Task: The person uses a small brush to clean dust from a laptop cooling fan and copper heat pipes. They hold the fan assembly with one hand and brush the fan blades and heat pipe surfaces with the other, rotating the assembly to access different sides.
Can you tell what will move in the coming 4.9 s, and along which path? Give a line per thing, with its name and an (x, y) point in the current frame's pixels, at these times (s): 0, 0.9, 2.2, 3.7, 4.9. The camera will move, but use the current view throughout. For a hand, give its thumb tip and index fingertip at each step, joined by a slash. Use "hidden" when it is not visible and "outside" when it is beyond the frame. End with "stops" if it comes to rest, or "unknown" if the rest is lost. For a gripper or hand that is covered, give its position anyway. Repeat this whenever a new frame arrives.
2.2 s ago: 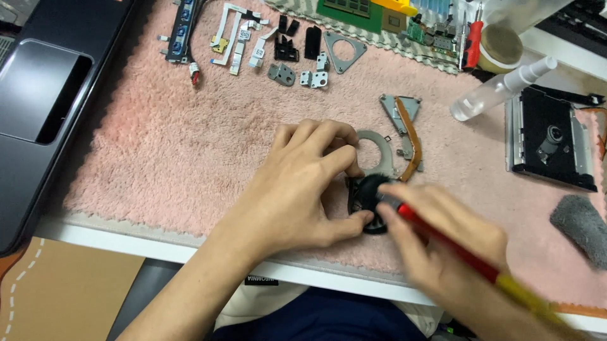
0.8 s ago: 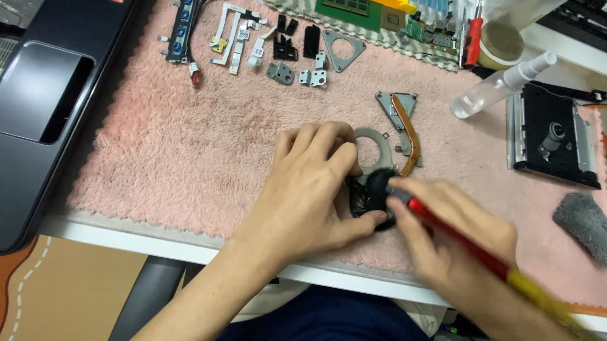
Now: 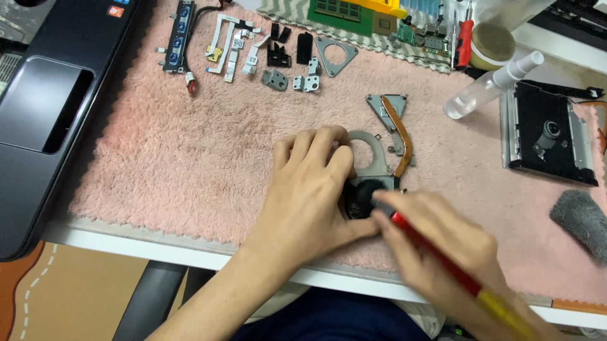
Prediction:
red and gold handled brush: (451, 267) (430, 260) (462, 248) (419, 270) (484, 231)
left hand: (385, 222)/(343, 173) (390, 219)/(345, 170) (362, 224)/(340, 183) (381, 222)/(345, 180) (388, 221)/(345, 179)
right hand: (381, 213)/(378, 190) (374, 208)/(375, 185) (381, 205)/(376, 188) (403, 238)/(378, 190) (399, 195)/(396, 173)

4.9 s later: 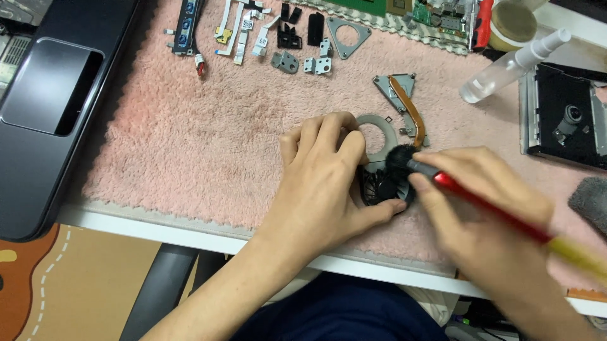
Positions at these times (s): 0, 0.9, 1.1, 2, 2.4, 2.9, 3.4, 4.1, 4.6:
red and gold handled brush: (503, 216) (449, 247) (447, 251) (475, 227) (447, 249) (424, 266) (448, 249) (570, 191) (546, 188)
left hand: (401, 207)/(357, 164) (401, 206)/(357, 162) (406, 205)/(356, 162) (383, 212)/(356, 173) (397, 206)/(353, 174) (392, 204)/(356, 175) (398, 206)/(353, 176) (405, 213)/(354, 170) (405, 218)/(358, 171)
right hand: (413, 180)/(411, 157) (398, 196)/(389, 171) (393, 202)/(390, 170) (408, 180)/(401, 160) (418, 195)/(407, 172) (411, 212)/(398, 175) (419, 216)/(403, 178) (486, 170)/(477, 160) (490, 177)/(470, 169)

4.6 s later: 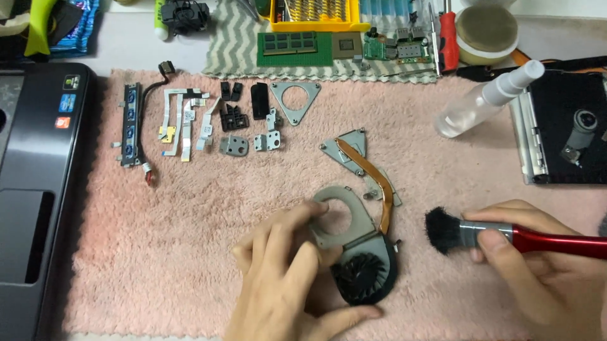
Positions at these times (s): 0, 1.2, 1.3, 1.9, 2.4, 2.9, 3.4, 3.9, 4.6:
laptop cooling fan with copper heat pipe: (364, 234) (342, 248) (342, 245) (335, 311) (350, 313) (324, 277) (318, 243) (319, 266) (331, 269)
red and gold handled brush: (560, 243) (589, 240) (587, 238) (589, 214) (524, 211) (496, 218) (549, 214) (526, 211) (512, 201)
left hand: (382, 318)/(326, 261) (375, 337)/(326, 285) (376, 338)/(325, 283) outside/(321, 340) outside/(342, 332) (348, 302)/(322, 219) (251, 213)/(311, 205) (262, 233)/(289, 216) (277, 238)/(303, 210)
right hand: (488, 232)/(465, 219) (505, 222)/(490, 213) (505, 221)/(490, 212) (515, 208)/(492, 231) (495, 235)/(493, 207) (496, 237)/(501, 214) (534, 233)/(535, 214) (519, 225)/(522, 206) (508, 214)/(520, 197)

